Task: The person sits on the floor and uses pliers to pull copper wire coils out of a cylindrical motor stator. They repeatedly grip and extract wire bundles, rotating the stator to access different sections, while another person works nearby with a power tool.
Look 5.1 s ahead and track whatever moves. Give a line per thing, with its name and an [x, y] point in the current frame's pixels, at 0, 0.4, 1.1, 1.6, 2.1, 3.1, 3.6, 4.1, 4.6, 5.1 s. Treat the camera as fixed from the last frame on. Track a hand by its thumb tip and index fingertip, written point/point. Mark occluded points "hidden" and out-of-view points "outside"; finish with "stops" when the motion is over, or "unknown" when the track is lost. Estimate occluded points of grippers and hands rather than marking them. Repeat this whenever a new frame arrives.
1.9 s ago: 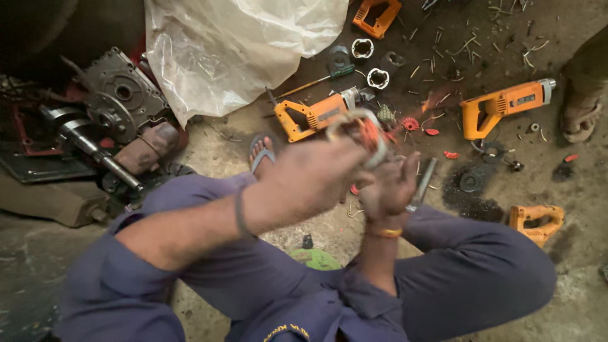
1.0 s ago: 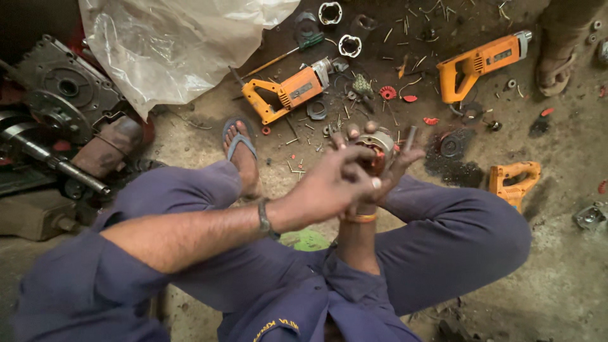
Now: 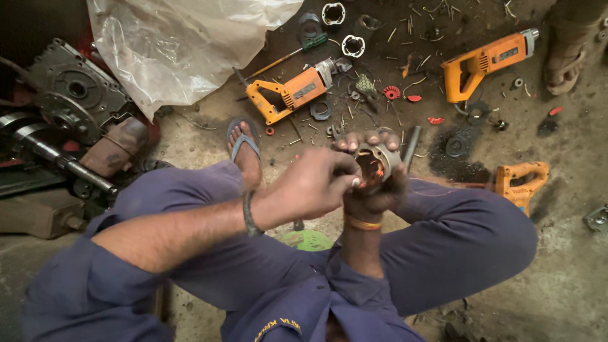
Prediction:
cylindrical motor stator with copper coils: [371, 166] [369, 159] [373, 158] [402, 139] [433, 166] [400, 149] [451, 163] [522, 93] [492, 107] [505, 124]
pliers with dark orange-red handles: hidden hidden hidden [339, 151] [339, 151] [336, 108] [352, 47] [409, 122] [414, 151] [434, 153]
left hand: [353, 180]/[356, 176] [340, 191]/[352, 180] [359, 171]/[363, 168] [322, 110]/[317, 105] [341, 144]/[332, 150] [343, 116]/[355, 92] [363, 78]/[354, 82] [374, 162]/[390, 134] [368, 197]/[381, 188] [384, 199]/[391, 196]
right hand: [401, 171]/[391, 150] [397, 146]/[385, 140] [388, 163]/[376, 142] [434, 149]/[406, 126] [475, 167]/[455, 127] [417, 148]/[429, 107] [493, 162]/[461, 134] [568, 60]/[545, 40] [542, 79]/[514, 51] [560, 97]/[521, 77]

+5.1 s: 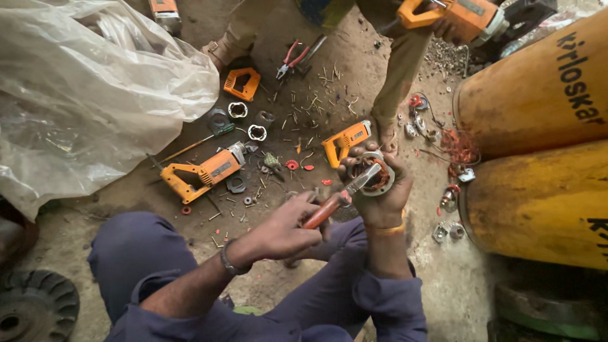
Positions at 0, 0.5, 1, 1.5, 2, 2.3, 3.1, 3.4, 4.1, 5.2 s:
cylindrical motor stator with copper coils: [372, 174] [371, 179] [359, 178] [348, 192] [349, 180] [355, 209] [364, 186] [389, 185] [345, 196] [380, 178]
pliers with dark orange-red handles: [340, 198] [342, 205] [325, 201] [319, 212] [328, 217] [321, 239] [325, 219] [341, 230] [315, 207] [312, 222]
left hand: [315, 240]/[319, 236] [336, 241]/[332, 222] [308, 244]/[309, 234] [301, 254]/[303, 248] [316, 267]/[320, 255] [299, 271]/[303, 249] [300, 248]/[299, 210] [329, 282]/[340, 257] [296, 234]/[287, 211] [297, 262]/[313, 222]
right hand: [391, 157]/[372, 148] [393, 164]/[378, 154] [341, 202]/[374, 147] [330, 205]/[336, 170] [324, 180]/[360, 160] [376, 208]/[353, 158] [377, 176]/[364, 165] [417, 184]/[398, 164] [349, 180]/[332, 173] [391, 177]/[385, 153]

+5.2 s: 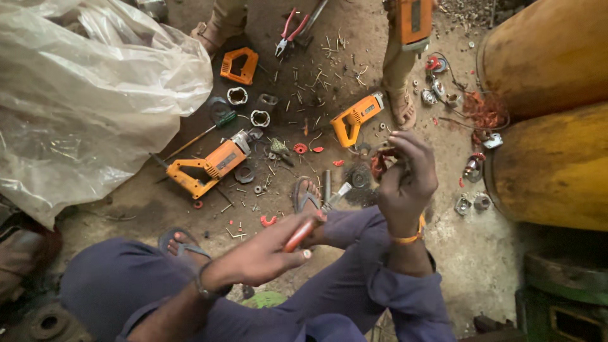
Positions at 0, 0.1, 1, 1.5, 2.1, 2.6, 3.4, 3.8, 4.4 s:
cylindrical motor stator with copper coils: [389, 167] [381, 169] [352, 163] [344, 163] [358, 151] [413, 143] [383, 149] [360, 155] [350, 168]
pliers with dark orange-red handles: [317, 218] [321, 220] [312, 190] [326, 199] [308, 189] [276, 181] [301, 201] [309, 207] [312, 209]
left hand: [305, 260]/[320, 217] [308, 262]/[322, 212] [311, 219]/[310, 205] [310, 230]/[306, 211] [293, 230]/[299, 205] [277, 215]/[281, 179] [295, 238]/[301, 198] [304, 243]/[318, 209] [306, 246]/[322, 220]
right hand: [402, 164]/[393, 138] [395, 168]/[384, 143] [351, 161]/[351, 146] [349, 163]/[341, 137] [363, 153]/[360, 130] [416, 146]/[421, 122] [388, 160]/[375, 132] [359, 167]/[354, 134] [360, 180]/[348, 139]

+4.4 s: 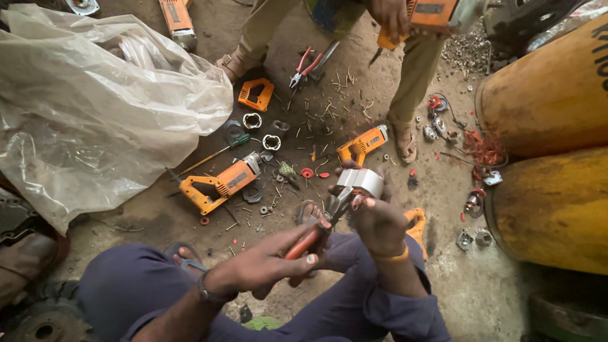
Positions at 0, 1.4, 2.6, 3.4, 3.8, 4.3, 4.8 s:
cylindrical motor stator with copper coils: [359, 190] [360, 207] [350, 209] [339, 209] [324, 202] [321, 207] [325, 209]
pliers with dark orange-red handles: [322, 227] [336, 239] [322, 235] [308, 232] [298, 221] [299, 227] [298, 234]
left hand: [315, 263]/[330, 239] [329, 268]/[341, 239] [318, 264]/[321, 216] [304, 266]/[304, 246] [292, 256]/[297, 245] [300, 259]/[305, 239] [290, 269]/[301, 233]
right hand: [369, 202]/[358, 163] [374, 187]/[363, 160] [362, 180]/[345, 183] [359, 217]/[385, 197] [313, 238]/[336, 163] [305, 224]/[310, 184] [313, 222]/[319, 181]

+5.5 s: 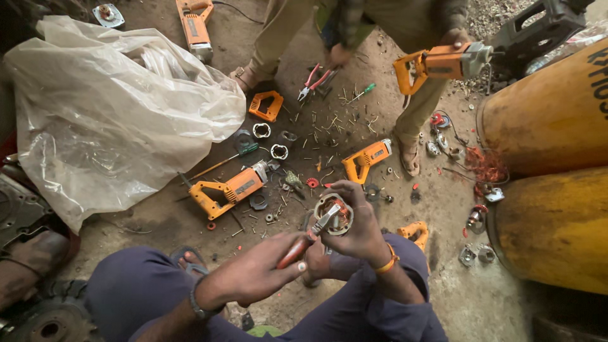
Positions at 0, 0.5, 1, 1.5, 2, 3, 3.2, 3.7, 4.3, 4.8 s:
cylindrical motor stator with copper coils: [333, 214] [334, 215] [341, 212] [341, 213] [350, 208] [352, 182] [350, 175] [346, 168] [347, 183] [365, 181]
pliers with dark orange-red handles: [310, 237] [310, 237] [314, 236] [316, 236] [320, 232] [328, 221] [331, 208] [321, 197] [310, 203] [329, 222]
left hand: [304, 269]/[310, 239] [303, 270]/[312, 237] [310, 271]/[315, 242] [313, 269]/[310, 244] [317, 274]/[307, 268] [328, 256]/[327, 251] [334, 241]/[339, 215] [323, 216]/[322, 206] [297, 205]/[285, 197] [323, 235]/[325, 229]
right hand: [321, 230]/[333, 186] [322, 231]/[335, 187] [325, 229]/[335, 185] [321, 228]/[332, 192] [327, 221]/[341, 187] [376, 168]/[354, 156] [370, 153]/[353, 147] [361, 150]/[345, 143] [344, 179]/[328, 178] [374, 177]/[354, 162]

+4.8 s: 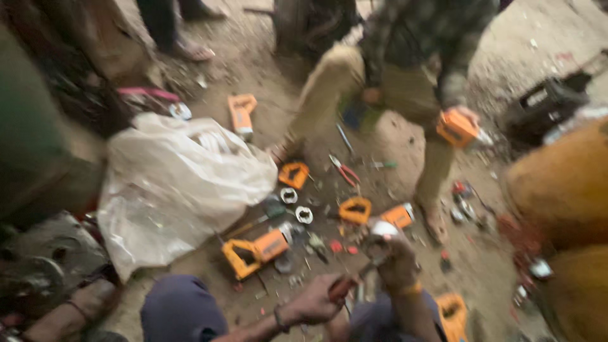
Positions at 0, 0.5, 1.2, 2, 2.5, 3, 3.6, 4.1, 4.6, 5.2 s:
cylindrical motor stator with copper coils: [382, 239] [380, 242] [371, 251] [367, 249] [386, 239] [402, 249] [366, 247] [389, 242] [402, 242] [407, 235]
pliers with dark orange-red handles: [350, 281] [358, 300] [343, 273] [336, 266] [355, 278] [356, 301] [337, 271] [351, 278] [357, 292] [361, 287]
left hand: [344, 294]/[346, 289] outside/[357, 331] [322, 292]/[337, 271] [324, 269]/[320, 252] [339, 302]/[345, 282] outside/[359, 327] [327, 280]/[322, 265] [339, 286]/[334, 268] [344, 325]/[349, 289] [345, 321]/[342, 270]
right hand: [390, 235]/[370, 221] [404, 236]/[372, 230] [375, 231]/[356, 230] [375, 227]/[367, 249] [401, 234]/[362, 218] [432, 258]/[378, 222] [360, 247]/[362, 225] [415, 225]/[396, 220] [415, 234]/[417, 230] [418, 220]/[423, 213]

